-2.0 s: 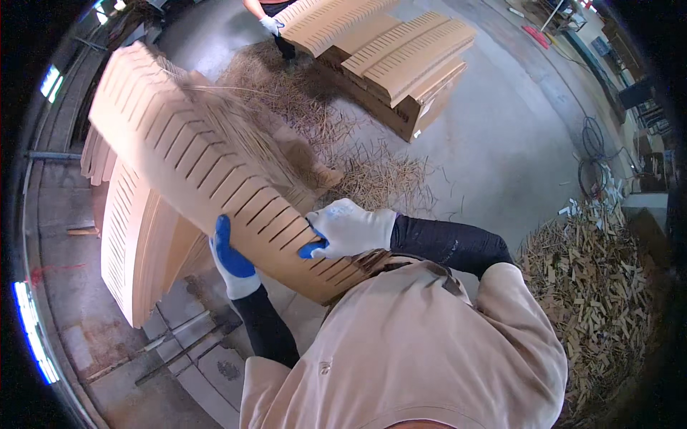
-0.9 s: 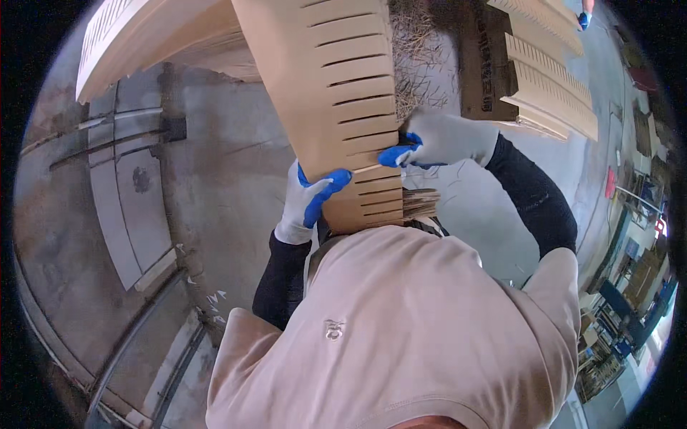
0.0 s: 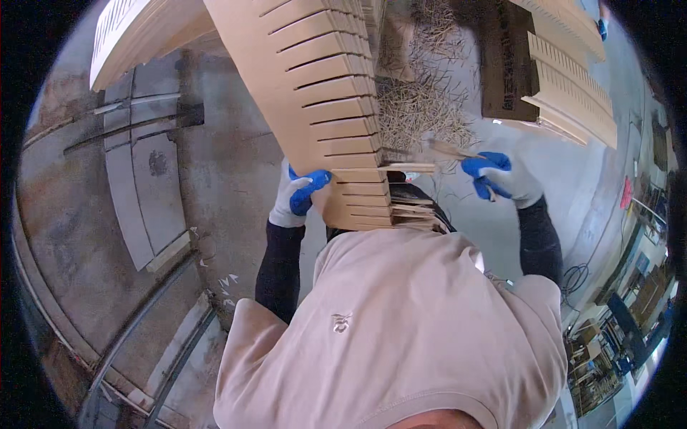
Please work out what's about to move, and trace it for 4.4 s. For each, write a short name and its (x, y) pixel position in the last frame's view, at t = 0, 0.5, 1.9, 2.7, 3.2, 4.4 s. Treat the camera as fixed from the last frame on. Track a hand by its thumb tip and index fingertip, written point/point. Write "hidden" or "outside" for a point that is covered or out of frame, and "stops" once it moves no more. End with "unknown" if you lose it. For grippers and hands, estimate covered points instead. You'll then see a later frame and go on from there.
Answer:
stack of curved slotted cardboard sheets: (301, 70) (304, 68) (311, 85) (309, 84) (317, 100) (295, 95)
bunch of thin cardboard waste strips: (413, 212) (413, 212) (413, 212) (413, 212) (414, 221) (395, 213)
left hand: (319, 172)/(318, 145) (319, 173)/(316, 148) (319, 180)/(317, 153) (313, 170)/(311, 146) (313, 168)/(309, 146) (289, 158)/(285, 134)
right hand: (476, 170)/(470, 175) (400, 156)/(394, 142) (382, 170)/(377, 172) (415, 196)/(409, 146) (401, 210)/(408, 208) (418, 187)/(408, 153)

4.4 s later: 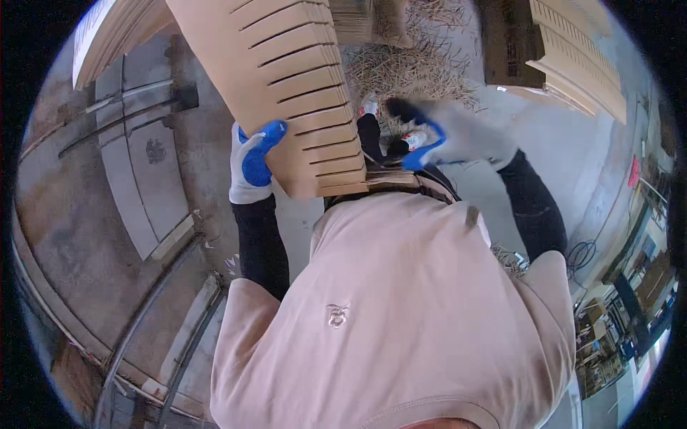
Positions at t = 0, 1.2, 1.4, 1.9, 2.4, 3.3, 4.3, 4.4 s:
stack of curved slotted cardboard sheets: (274, 59) (282, 66) (286, 65) (291, 57) (258, 45) hidden (564, 20) (568, 20)
bunch of thin cardboard waste strips: (391, 178) (420, 191) (425, 191) (438, 202) hidden hidden hidden hidden
left hand: (271, 124)/(267, 101) (275, 126)/(274, 93) (281, 118)/(276, 86) (280, 104)/(273, 83) (260, 114)/(255, 88) (428, 180)/(399, 111) (491, 53)/(480, 24) (490, 50)/(483, 22)
right hand: (414, 148)/(403, 113) (384, 201)/(373, 186) (387, 188)/(385, 177) (395, 181)/(408, 173) (451, 162)/(447, 119) (495, 176)/(506, 118) (550, 39)/(541, 34) (556, 40)/(546, 34)

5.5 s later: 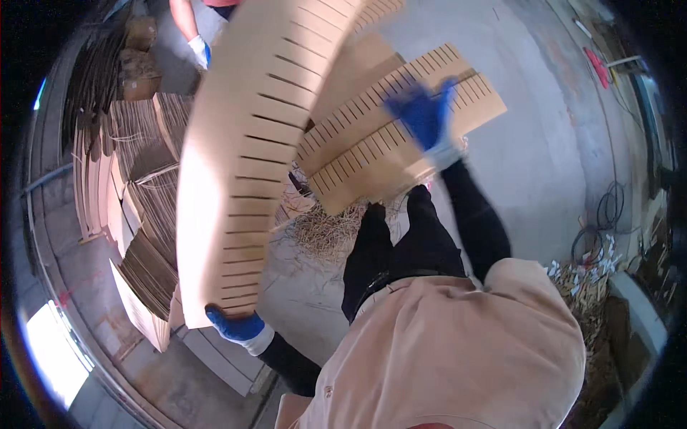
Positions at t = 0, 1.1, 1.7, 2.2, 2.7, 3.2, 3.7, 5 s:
stack of curved slotted cardboard sheets: (247, 123) (365, 122) (397, 135) (402, 152) (353, 93) (377, 110) (380, 111) (398, 94)
left hand: (207, 312)/(206, 293) (262, 216)/(255, 205) (310, 198)/(291, 184) (312, 209)/(298, 199) (271, 154)/(269, 157) (302, 158)/(300, 164) (302, 163)/(298, 165) (424, 69)/(416, 65)
right hand: (448, 78)/(397, 73) (491, 55)/(481, 30) (497, 91)/(494, 64) (506, 97)/(503, 71) (447, 13)/(443, 12) (452, 47)/(450, 46) (454, 55)/(456, 54) (450, 50)/(457, 62)

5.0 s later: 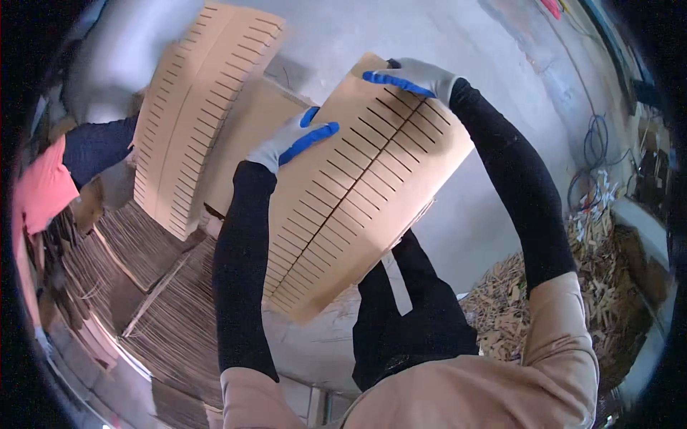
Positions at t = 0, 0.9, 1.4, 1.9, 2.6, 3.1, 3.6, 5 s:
stack of curved slotted cardboard sheets: (317, 172) (307, 186) (304, 195) (304, 204) (301, 205) (298, 210) (294, 213) (285, 238)
left hand: (338, 127)/(329, 112) (237, 187)/(230, 173) (250, 303)/(262, 289) (262, 293)/(270, 280) (256, 281)/(260, 274) (256, 277)/(259, 272) (271, 300)/(271, 285) (346, 327)/(350, 320)
right hand: (368, 77)/(385, 82) (445, 71)/(439, 70) (439, 85)/(432, 75) (441, 78)/(435, 76) (422, 72)/(418, 69) (421, 69)/(419, 66) (441, 69)/(435, 71) (523, 204)/(514, 204)

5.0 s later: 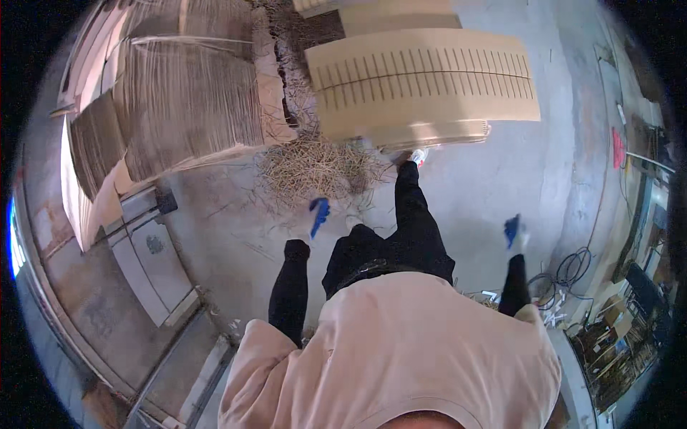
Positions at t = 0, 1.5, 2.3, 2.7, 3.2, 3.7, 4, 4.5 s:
stack of curved die-cut cardboard sheets with filled slots: (86, 166) (86, 166) (84, 177) (83, 177) (84, 176) (84, 173) (80, 174) (58, 203)
left hand: (322, 204)/(327, 204) (81, 258)/(79, 255) (70, 212)/(76, 207) (68, 213)/(70, 209) (73, 221)/(81, 216) (76, 218)/(77, 208) (69, 218)/(76, 211) (54, 242)/(53, 235)
right hand: (527, 221)/(520, 218) (80, 128)/(91, 102) (80, 123)/(92, 105) (89, 107)/(99, 96) (94, 100)/(104, 84) (94, 103)/(104, 88) (91, 107)/(101, 91) (60, 147)/(67, 116)

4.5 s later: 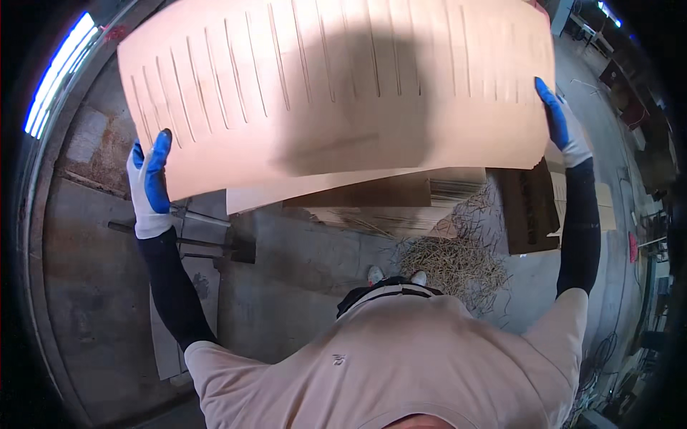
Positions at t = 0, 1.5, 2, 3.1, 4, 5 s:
stack of curved die-cut cardboard sheets with filled slots: (343, 80) (328, 78) (332, 103) (346, 116) (331, 109) (345, 83)
left hand: (157, 137)/(159, 126) (178, 167)/(176, 159) (202, 157)/(206, 148) (228, 147)/(221, 176) (209, 151)/(212, 141) (151, 135)/(149, 118)
right hand: (538, 88)/(530, 76) (517, 81)/(514, 76) (500, 64)/(490, 61) (492, 82)/(486, 82) (492, 84)/(485, 78) (539, 90)/(534, 71)

